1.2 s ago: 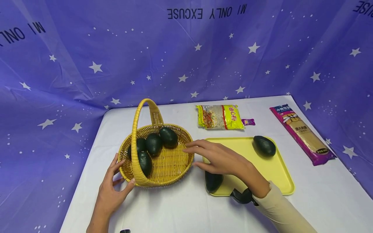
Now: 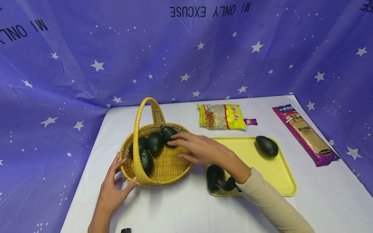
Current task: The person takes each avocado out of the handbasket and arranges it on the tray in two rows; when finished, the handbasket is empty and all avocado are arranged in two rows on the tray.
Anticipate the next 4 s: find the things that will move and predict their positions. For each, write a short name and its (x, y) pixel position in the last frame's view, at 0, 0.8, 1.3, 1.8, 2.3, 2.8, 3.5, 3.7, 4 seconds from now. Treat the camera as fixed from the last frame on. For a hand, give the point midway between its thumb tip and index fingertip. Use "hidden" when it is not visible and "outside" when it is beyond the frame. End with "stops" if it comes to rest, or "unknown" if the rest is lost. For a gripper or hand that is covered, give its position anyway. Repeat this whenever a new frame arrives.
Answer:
right hand: (173, 152) (165, 143) (164, 142) (164, 141) (166, 144) stops

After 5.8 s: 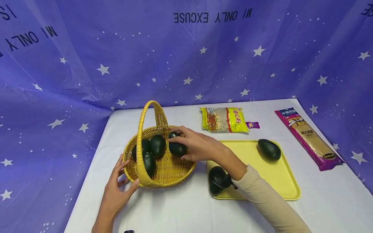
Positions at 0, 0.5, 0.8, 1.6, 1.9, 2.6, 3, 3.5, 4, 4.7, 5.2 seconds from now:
dark green avocado: (178, 144) (182, 142) (187, 140) (194, 138) (198, 137) (203, 137) (207, 139) (212, 144) (214, 146) stops
right hand: (174, 151) (178, 148) (183, 146) (191, 143) (194, 143) (201, 142) (205, 144) (209, 148) (212, 150) stops

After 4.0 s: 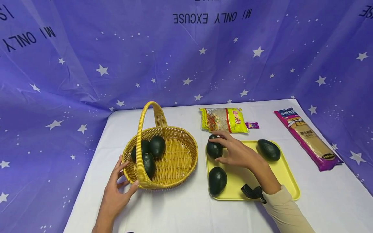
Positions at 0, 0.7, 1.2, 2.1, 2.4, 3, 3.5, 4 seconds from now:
right hand: (212, 151) (213, 153) (213, 154) (213, 154) (214, 152) (210, 150) (198, 151) (189, 152)

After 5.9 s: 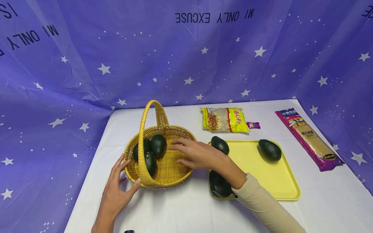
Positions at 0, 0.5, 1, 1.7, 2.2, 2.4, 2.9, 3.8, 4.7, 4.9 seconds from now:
right hand: (171, 156) (168, 157) (162, 160) (153, 166) (149, 168) (148, 169) (147, 171) stops

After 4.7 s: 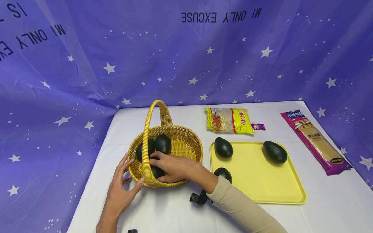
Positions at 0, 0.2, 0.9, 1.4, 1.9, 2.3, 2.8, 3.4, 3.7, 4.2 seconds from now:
dark green avocado: (157, 167) (157, 167) (159, 166) (164, 163) (168, 162) (169, 161) (173, 161) (180, 160) (183, 160) (188, 159)
right hand: (150, 173) (151, 173) (153, 174) (159, 171) (164, 169) (165, 169) (168, 168) (177, 168) (180, 167) (185, 166)

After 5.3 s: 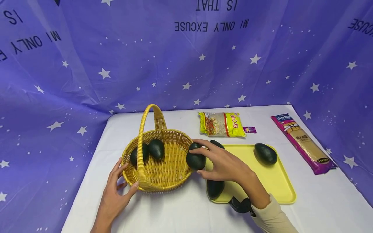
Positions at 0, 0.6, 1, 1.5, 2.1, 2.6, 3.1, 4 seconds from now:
dark green avocado: (196, 157) (205, 157) (211, 157) (218, 158) (225, 159) (228, 160) (232, 159) (237, 159)
right hand: (193, 163) (202, 163) (208, 163) (215, 164) (222, 164) (226, 165) (230, 164) (235, 164)

